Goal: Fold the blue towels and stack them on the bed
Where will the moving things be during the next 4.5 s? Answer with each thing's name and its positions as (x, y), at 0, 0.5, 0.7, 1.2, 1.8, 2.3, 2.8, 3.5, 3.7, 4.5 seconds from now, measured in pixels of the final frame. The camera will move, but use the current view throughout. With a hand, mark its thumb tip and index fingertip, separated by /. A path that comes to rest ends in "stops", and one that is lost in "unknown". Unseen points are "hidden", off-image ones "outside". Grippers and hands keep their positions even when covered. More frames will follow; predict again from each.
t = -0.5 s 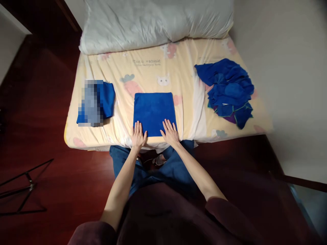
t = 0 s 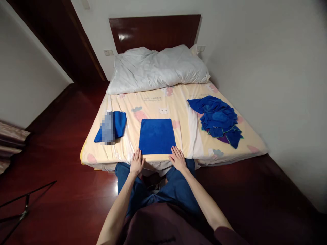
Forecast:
left hand: (145, 158)/(142, 150) (141, 154)/(146, 148) (141, 154)/(146, 148) (141, 152)/(143, 146) (140, 150)/(142, 146) (139, 146)/(140, 146) (140, 145)/(141, 146) (141, 145)/(139, 145) (141, 146)/(139, 142) (142, 148)/(147, 142)
right hand: (170, 156)/(171, 147) (172, 153)/(169, 147) (172, 152)/(167, 147) (174, 151)/(170, 145) (177, 149)/(173, 144) (175, 144)/(177, 147) (175, 142)/(176, 144) (174, 143)/(176, 144) (176, 143)/(178, 141) (174, 148)/(170, 140)

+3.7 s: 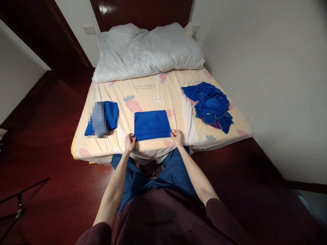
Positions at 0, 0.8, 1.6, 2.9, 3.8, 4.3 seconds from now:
blue towel: (152, 125) (152, 124) (153, 130) (154, 130) (153, 130) (154, 137)
left hand: (136, 137)/(133, 134) (137, 139)/(142, 133) (135, 145)/(139, 138) (136, 139)/(133, 137) (137, 142)/(141, 134) (136, 147)/(137, 142)
right hand: (171, 132)/(173, 130) (169, 137)/(165, 130) (175, 143)/(169, 137) (174, 137)/(175, 134) (171, 140)/(166, 133) (174, 143)/(170, 139)

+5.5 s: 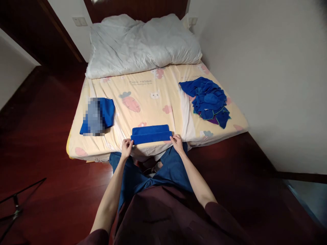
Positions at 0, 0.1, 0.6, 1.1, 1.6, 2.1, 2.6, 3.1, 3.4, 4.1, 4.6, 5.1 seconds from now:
blue towel: (151, 135) (151, 135) (151, 134) (151, 133) (151, 139) (151, 136) (151, 136) (151, 136) (151, 136) (151, 136) (151, 136) (138, 123)
left hand: (133, 140)/(132, 143) (133, 140)/(132, 142) (139, 144)/(139, 135) (136, 141)/(140, 133) (133, 144)/(134, 139) (132, 139)/(131, 138) (132, 139)/(131, 138) (132, 139)/(131, 138) (131, 138)/(129, 139) (137, 135)/(139, 141) (137, 134)/(136, 138) (125, 120)/(125, 119)
right hand: (171, 137)/(171, 139) (171, 137)/(171, 138) (167, 139)/(165, 132) (169, 139)/(163, 131) (172, 141)/(167, 134) (170, 135)/(170, 133) (170, 135)/(171, 134) (169, 135)/(170, 134) (168, 135)/(170, 133) (163, 137)/(162, 131) (163, 140)/(163, 134) (150, 135)/(151, 133)

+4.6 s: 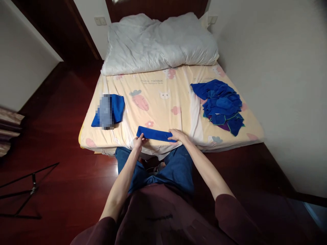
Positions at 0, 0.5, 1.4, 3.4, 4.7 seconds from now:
blue towel: (156, 135) (144, 121) (113, 112) (116, 106) (116, 106)
blue towel: hidden hidden hidden (220, 103) (152, 140)
left hand: (143, 132)/(142, 136) (133, 117)/(133, 116) (101, 109)/(102, 108) unknown
right hand: (168, 140)/(169, 134) (155, 134)/(157, 132) (118, 129)/(120, 126) (213, 108)/(211, 104) (144, 167)/(140, 168)

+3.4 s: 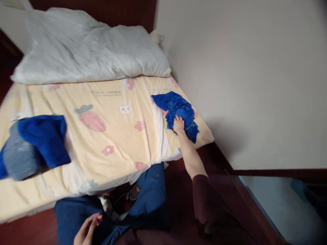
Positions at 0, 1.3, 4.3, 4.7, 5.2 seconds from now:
blue towel: (181, 117) (114, 178) (96, 187) (117, 156) (125, 193)
right hand: (175, 122)/(173, 118) (100, 237)/(91, 244) (182, 147)/(179, 145) (205, 135)/(202, 131) (208, 158)/(209, 155)

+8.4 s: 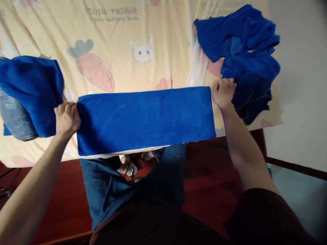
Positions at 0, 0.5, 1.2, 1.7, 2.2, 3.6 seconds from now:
blue towel: (147, 120) (144, 119) (139, 115) stops
left hand: (76, 109)/(75, 103) (80, 96)/(74, 95) (118, 101)/(112, 87) (136, 108)/(134, 95) (101, 102)/(90, 90) (145, 127)/(143, 113)
right hand: (217, 83)/(214, 85) (205, 85)/(205, 84) (172, 84)/(174, 73) (146, 103)/(146, 89) (185, 90)/(190, 79) (142, 127)/(141, 112)

